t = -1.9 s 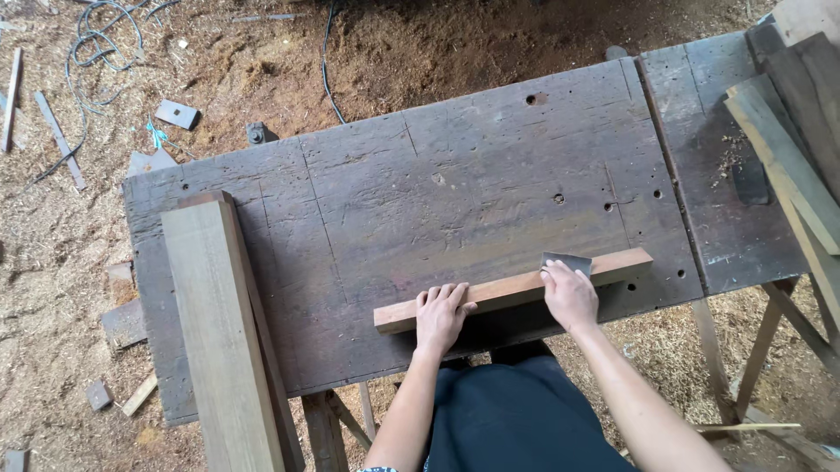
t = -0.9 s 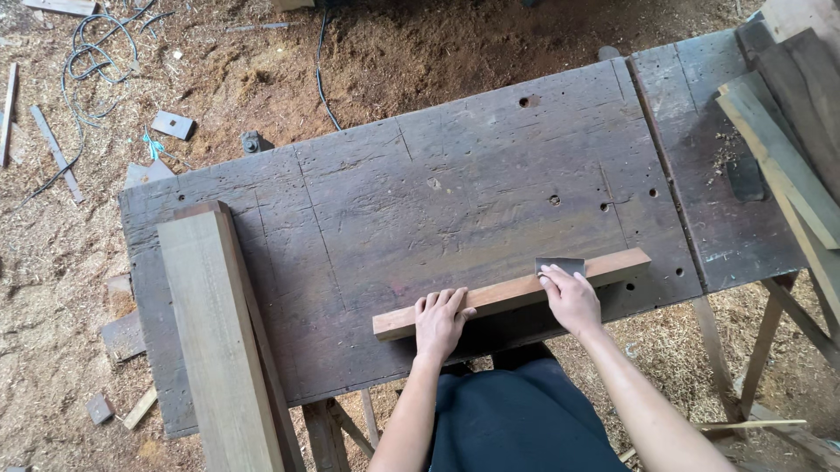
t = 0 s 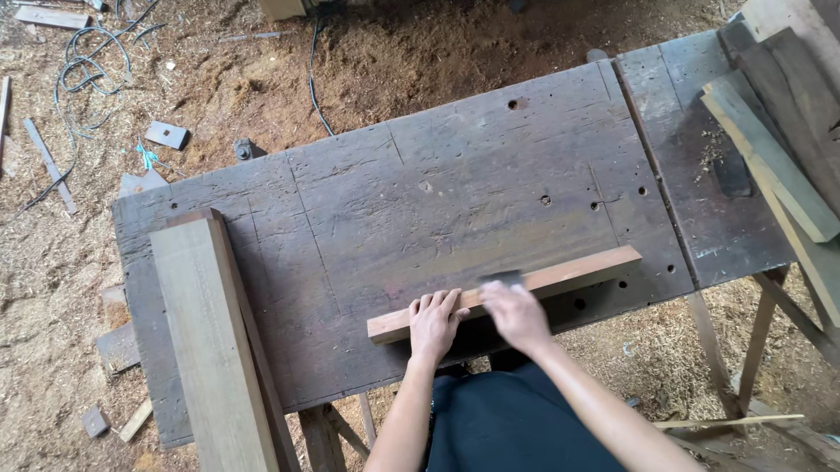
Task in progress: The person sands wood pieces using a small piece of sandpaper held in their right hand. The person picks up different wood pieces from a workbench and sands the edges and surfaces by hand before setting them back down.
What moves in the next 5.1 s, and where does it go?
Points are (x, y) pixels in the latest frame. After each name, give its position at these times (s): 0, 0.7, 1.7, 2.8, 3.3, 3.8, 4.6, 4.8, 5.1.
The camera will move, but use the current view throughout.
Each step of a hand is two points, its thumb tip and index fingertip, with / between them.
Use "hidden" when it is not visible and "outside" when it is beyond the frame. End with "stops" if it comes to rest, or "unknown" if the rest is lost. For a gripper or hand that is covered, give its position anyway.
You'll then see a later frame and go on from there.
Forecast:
small dark sandpaper piece: (501, 282) (528, 273) (514, 279) (489, 284) (493, 284) (526, 283) (507, 286) (518, 281) (483, 290)
right hand: (493, 301)/(491, 299) (505, 288)/(504, 286) (492, 296)/(493, 282) (479, 307)/(475, 294) (483, 308)/(478, 293) (502, 303)/(498, 288) (489, 303)/(484, 298) (504, 294)/(501, 296) (479, 314)/(475, 303)

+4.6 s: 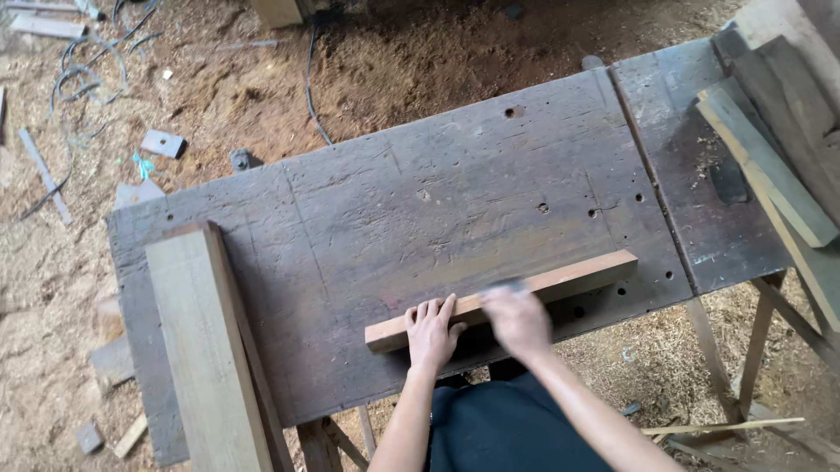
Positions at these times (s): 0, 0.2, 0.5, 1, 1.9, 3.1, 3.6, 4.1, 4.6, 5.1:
small dark sandpaper piece: (504, 291) (515, 286) (480, 296) (524, 281) (548, 281) (551, 275) (533, 280) (522, 297) (539, 295) (577, 289)
left hand: (464, 325)/(451, 296) (463, 324)/(449, 297) (460, 318)/(450, 293) (457, 316)/(445, 295) (464, 325)/(451, 306) (458, 320)/(446, 300) (466, 324)/(450, 298) (469, 331)/(462, 302) (486, 326)/(476, 303) (478, 318)/(478, 304)
right hand: (486, 309)/(481, 304) (501, 300)/(498, 301) (477, 320)/(472, 309) (517, 303)/(510, 291) (532, 284)/(533, 281) (530, 281)/(526, 279) (517, 290)/(517, 280) (520, 318)/(512, 305) (535, 320)/(529, 308) (559, 307)/(555, 301)

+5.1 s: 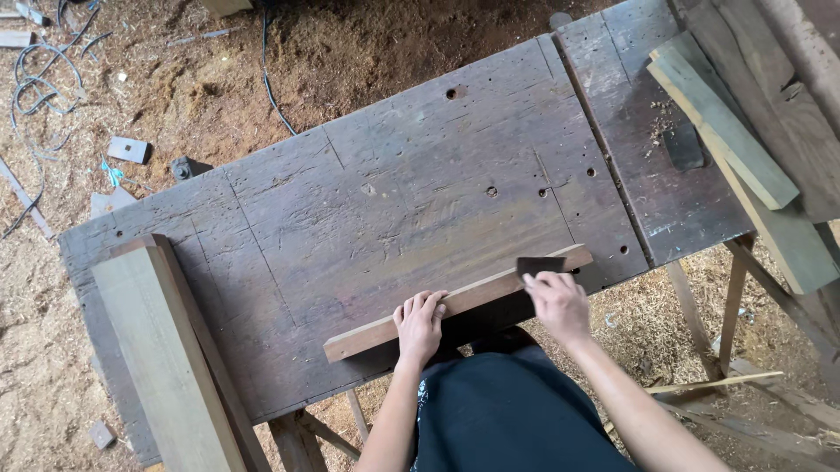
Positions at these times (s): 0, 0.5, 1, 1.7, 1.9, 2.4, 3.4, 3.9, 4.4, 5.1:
long narrow reddish wood piece: (459, 300) (457, 306) (463, 295) (473, 295) (492, 285) (506, 275) (517, 271) (503, 268) (509, 268) (513, 266)
small dark sandpaper piece: (541, 269) (519, 275) (419, 307) (429, 304) (451, 293) (433, 303) (403, 300) (409, 294) (418, 290) (419, 288)
left hand: (443, 307)/(443, 293) (447, 322)/(440, 297) (377, 350)/(360, 317) (380, 349)/(373, 321) (399, 339)/(396, 310) (402, 335)/(400, 307) (397, 323)/(372, 283) (402, 322)/(379, 284) (405, 320)/(394, 294) (406, 318)/(390, 293)
right hand: (523, 289)/(520, 283) (509, 296)/(505, 289) (418, 332)/(407, 319) (423, 330)/(421, 314) (443, 316)/(438, 290) (436, 337)/(420, 315) (400, 327)/(394, 310) (402, 317)/(398, 301) (411, 319)/(407, 299) (413, 319)/(407, 297)

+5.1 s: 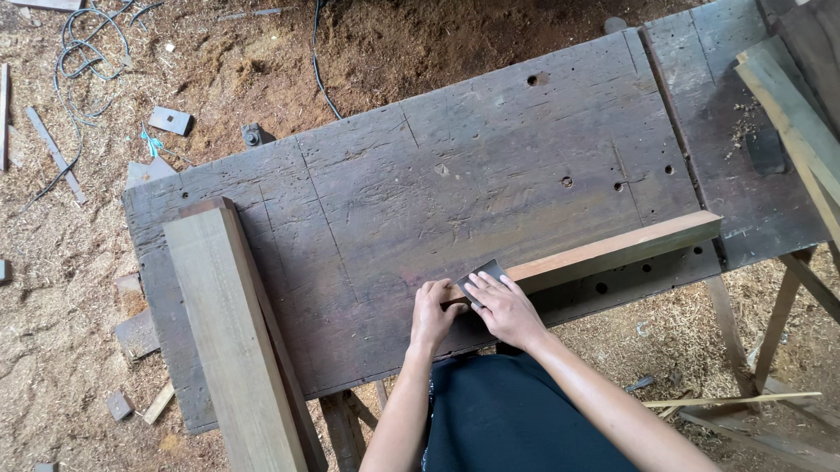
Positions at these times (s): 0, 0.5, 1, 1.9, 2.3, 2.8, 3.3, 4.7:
long narrow reddish wood piece: (580, 261) (582, 260) (578, 261) (564, 257) (580, 261) (578, 262) (577, 261) (555, 284)
small dark sandpaper piece: (483, 277) (460, 287) (492, 273) (465, 280) (491, 277) (520, 270) (500, 267) (484, 311)
left hand: (463, 307)/(448, 280) (453, 308)/(444, 274) (462, 309)/(440, 277) (450, 306)/(440, 285) (461, 308)/(448, 283) (466, 307)/(456, 282) (464, 301)/(461, 279) (452, 332)/(456, 305)
right hand: (476, 306)/(468, 285) (456, 310)/(448, 301) (480, 302)/(472, 283) (466, 310)/(458, 291) (474, 306)/(468, 287) (499, 297)/(498, 278) (483, 295)/(479, 277) (484, 334)/(477, 309)

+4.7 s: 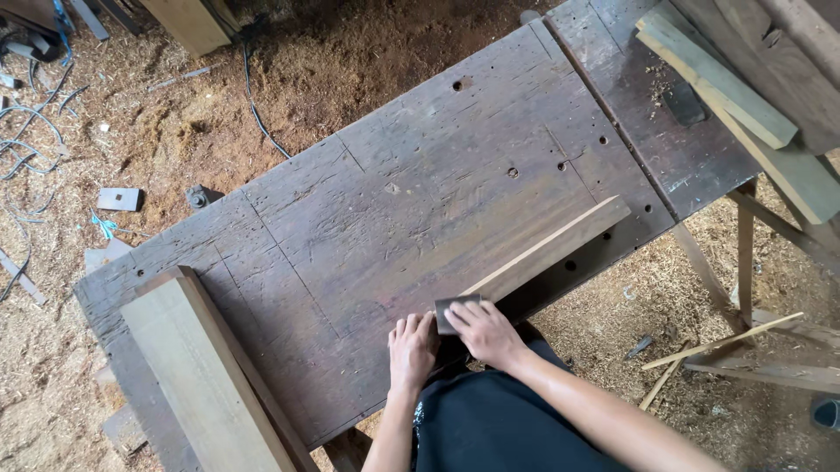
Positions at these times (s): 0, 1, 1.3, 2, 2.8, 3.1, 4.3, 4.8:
long narrow reddish wood piece: (520, 270) (495, 283) (502, 282) (497, 280) stops
small dark sandpaper piece: (457, 312) (509, 264) (492, 282) (509, 264) (522, 249) (492, 283) (526, 258) (537, 251)
left hand: (432, 340)/(430, 312) (448, 321)/(436, 297) (453, 321)/(441, 296) (464, 316)/(451, 287) (467, 318)/(455, 289) (466, 315)/(453, 287) (455, 322)/(453, 290) (453, 322)/(451, 288)
right hand: (462, 334)/(449, 312) (508, 290)/(492, 268) (501, 305)/(482, 283) (518, 285)/(500, 265) (516, 272)/(508, 251) (507, 304)/(486, 282) (524, 281)/(514, 257) (528, 277)/(521, 253)

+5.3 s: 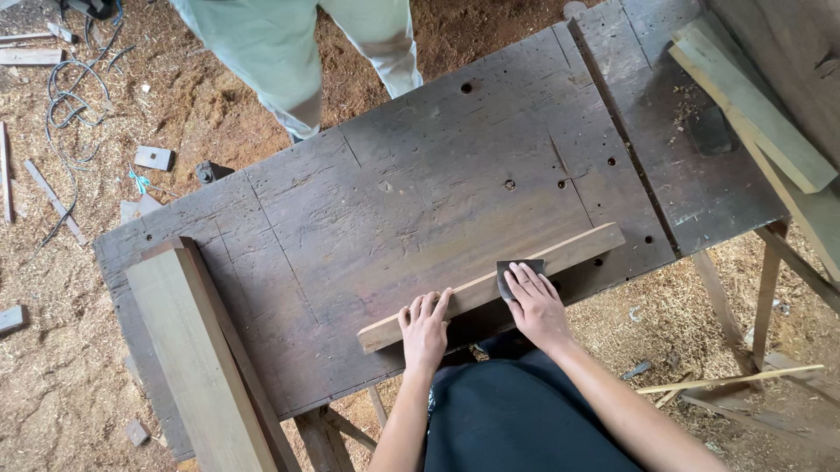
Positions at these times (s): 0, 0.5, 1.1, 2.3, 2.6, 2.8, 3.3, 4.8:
small dark sandpaper piece: (520, 274) (557, 256) (495, 287) (529, 265) (530, 262) (530, 262) (546, 264) (513, 266)
left hand: (442, 324)/(446, 288) (466, 323)/(456, 281) (472, 328)/(461, 281) (472, 335)/(462, 285) (474, 333)/(464, 283) (474, 333)/(464, 283) (473, 335)/(463, 285) (464, 305)/(455, 270)
right hand: (510, 298)/(507, 271) (524, 283)/(520, 258) (502, 302)/(486, 281) (517, 287)/(514, 263) (515, 284)/(514, 259) (517, 285)/(515, 260) (541, 282)/(532, 258) (522, 291)/(511, 273)

